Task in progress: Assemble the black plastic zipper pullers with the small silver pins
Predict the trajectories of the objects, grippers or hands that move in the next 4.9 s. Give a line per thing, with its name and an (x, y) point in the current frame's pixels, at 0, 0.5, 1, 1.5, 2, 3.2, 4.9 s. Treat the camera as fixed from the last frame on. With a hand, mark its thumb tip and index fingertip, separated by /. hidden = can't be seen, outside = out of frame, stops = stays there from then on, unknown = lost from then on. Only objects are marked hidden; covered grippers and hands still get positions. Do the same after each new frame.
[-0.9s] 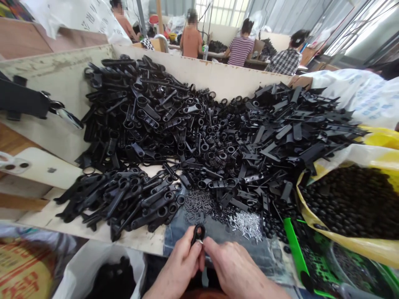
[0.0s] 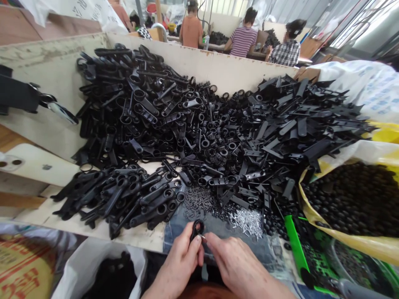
black plastic puller with ring end: (196, 231) (197, 231) (196, 231) (199, 228) (206, 229) (202, 240) (205, 227)
thin metal pick tool: (203, 238) (203, 236) (200, 237) (202, 234) hidden hidden (237, 240)
flat black plastic cover plate: hidden hidden hidden hidden hidden (276, 213) (206, 232)
left hand: (201, 234)/(204, 232) (204, 234)/(203, 239) (205, 234)/(202, 235) (199, 232)/(200, 225) (200, 238)/(203, 227) (206, 237)/(207, 220) (213, 232)/(210, 221)
right hand: (215, 248)/(210, 255) (218, 250)/(210, 251) (215, 257)/(205, 250) (212, 258)/(206, 248) (220, 265)/(213, 257) (278, 221)/(271, 223) (215, 245)/(216, 243)

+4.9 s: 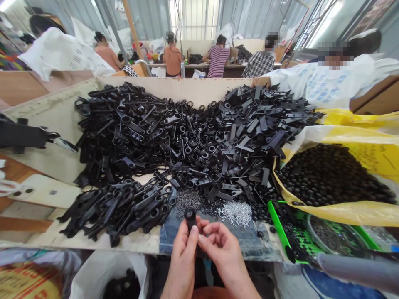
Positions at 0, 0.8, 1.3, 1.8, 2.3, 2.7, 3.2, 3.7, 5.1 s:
black plastic puller with ring end: (191, 223) (161, 218) hidden hidden hidden hidden hidden hidden hidden
black plastic puller with ring end: hidden hidden (174, 186) (178, 184) (186, 214) (181, 223) (183, 220) (184, 223) (200, 258)
thin metal pick tool: (219, 228) (194, 202) (182, 189) (191, 186) (199, 186) (194, 183) (200, 156) (199, 207) (237, 290)
flat black plastic cover plate: (193, 227) (160, 220) hidden hidden hidden hidden hidden hidden hidden
left hand: (197, 224)/(198, 218) (162, 221)/(162, 218) (127, 203)/(126, 187) (165, 207)/(173, 205) (186, 198)/(190, 196) (179, 206)/(188, 205) (181, 203)/(191, 202) (187, 206)/(193, 211) (209, 259)/(213, 267)
right hand: (198, 234)/(204, 235) (210, 212)/(210, 215) (184, 190)/(182, 191) (187, 189)/(184, 191) (197, 189)/(191, 184) (195, 189)/(191, 184) (203, 158)/(201, 161) (197, 209)/(194, 207) (216, 261)/(198, 249)

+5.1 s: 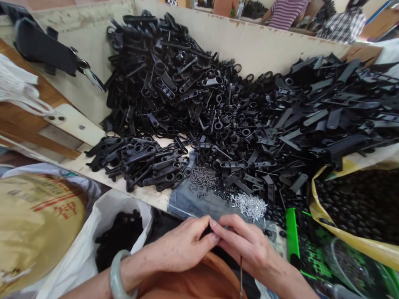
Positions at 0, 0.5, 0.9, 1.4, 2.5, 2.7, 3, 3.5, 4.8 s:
black plastic puller with ring end: (208, 230) (195, 219) (197, 210) (194, 216) (190, 192) (190, 194) (182, 197) (187, 197) (197, 201)
thin metal pick tool: (241, 272) (209, 225) (216, 199) hidden (223, 198) (214, 185) (207, 182) (225, 192) (229, 214)
small black plastic ring insert: hidden (197, 217) (198, 209) (195, 210) (194, 189) (194, 191) (186, 190) (190, 190) (200, 192)
left hand: (215, 234)/(216, 241) (196, 223)/(204, 221) (185, 218)/(194, 198) (196, 223)/(195, 212) (185, 193)/(189, 194) (186, 194)/(190, 197) (194, 195)/(190, 199) (203, 197)/(201, 203) (213, 203)/(201, 205)
right hand: (222, 239)/(208, 222) (215, 222)/(208, 211) (200, 208)/(199, 205) (198, 207)/(194, 204) (221, 202)/(216, 206) (214, 191)/(210, 196) (209, 188)/(206, 194) (208, 197)/(206, 200) (214, 207)/(210, 206)

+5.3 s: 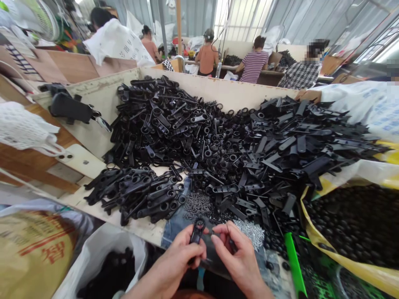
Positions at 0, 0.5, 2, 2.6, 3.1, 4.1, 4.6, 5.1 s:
black plastic puller with ring end: (196, 236) (196, 236) (193, 233) (194, 236) (194, 236) (197, 240) (190, 225) (192, 228)
thin metal pick tool: (231, 241) hidden (197, 239) (198, 239) (197, 241) (203, 243) (235, 224) (196, 232)
small black plastic ring insert: (199, 225) (200, 224) (195, 228) (196, 230) (196, 231) (200, 234) (194, 220) (195, 223)
left hand: (207, 246)/(206, 233) (200, 251)/(197, 227) (198, 232)/(198, 242) (200, 232)/(199, 242) (198, 232)/(198, 238) (201, 241)/(201, 237) (202, 227)/(196, 221) (200, 228)/(199, 224)
right hand: (214, 235)/(211, 235) (204, 235)/(202, 237) (206, 249)/(198, 256) (214, 256)/(202, 248) (208, 256)/(201, 243) (213, 262)/(211, 261) (235, 235)/(227, 230) (207, 243)/(197, 236)

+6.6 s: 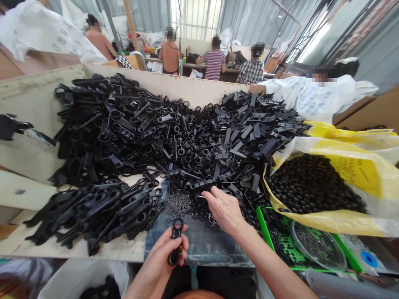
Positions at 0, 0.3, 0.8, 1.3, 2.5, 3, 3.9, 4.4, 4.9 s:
black plastic puller with ring end: (176, 242) (170, 235) (174, 236) (176, 229) (182, 230) (182, 226) (187, 231) (188, 249) (193, 249)
thin metal pick tool: (203, 197) (211, 203) (207, 213) (201, 226) (195, 213) (197, 216) (201, 220) (204, 236) (206, 238)
flat black plastic cover plate: hidden (216, 194) (178, 242) (176, 233) (180, 236) (180, 230) (183, 236) (183, 254) (187, 257)
small black plastic ring insert: (178, 224) (171, 219) (171, 218) (175, 218) (184, 221) (190, 214) (192, 225) (193, 242) (196, 243)
left hand: (182, 235)/(185, 227) (175, 231)/(178, 219) (169, 227)/(173, 216) (181, 226)/(186, 219) (182, 236)/(172, 207) (180, 236)/(183, 235) (185, 240)/(188, 248) (193, 264)/(192, 224) (197, 265)/(200, 228)
right hand: (211, 198)/(203, 196) (217, 199)/(207, 197) (179, 240)/(183, 236) (178, 234)/(182, 239) (180, 227)/(181, 233) (185, 221)/(182, 219) (179, 236)/(180, 231) (181, 252)/(184, 256) (183, 253)/(187, 259)

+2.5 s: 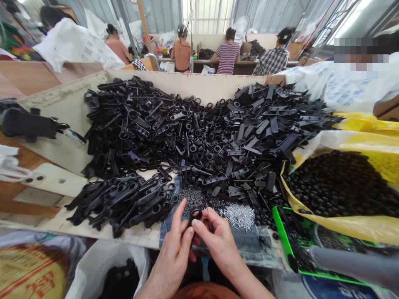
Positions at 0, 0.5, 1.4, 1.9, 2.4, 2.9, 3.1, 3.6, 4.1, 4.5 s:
black plastic puller with ring end: (194, 223) (195, 219) (199, 224) (200, 240) (204, 241) (133, 207) (127, 204) (137, 199) (143, 187) (162, 210)
black plastic puller with ring end: hidden hidden hidden hidden hidden hidden (164, 173) (170, 174) (194, 221) (191, 246)
thin metal pick tool: (207, 208) (209, 210) (213, 214) (216, 230) (218, 232) (170, 182) (167, 173) hidden hidden hidden
flat black plastic cover plate: (192, 228) (192, 222) (195, 228) (195, 245) (199, 248) (131, 210) (126, 207) (135, 201) (141, 189) (160, 214)
small black plastic ring insert: (196, 214) (202, 208) (204, 219) (205, 235) (208, 236) hidden hidden hidden hidden hidden
left hand: (195, 228)/(185, 201) (192, 228)/(196, 228) (197, 232)/(200, 240) (205, 255)/(203, 218) (209, 257)/(212, 222) (135, 212)/(135, 216) (125, 207)/(122, 206) (138, 199)/(139, 196) (141, 192)/(139, 187) (162, 217)/(167, 207)
right hand: (192, 219)/(193, 225) (197, 214)/(195, 212) (192, 227)/(193, 224) (193, 243)/(197, 246) (195, 243)/(199, 251) (170, 184)/(169, 178) (165, 176)/(166, 177) (176, 183)/(176, 187) (209, 228)/(209, 237) (207, 236)/(206, 247)

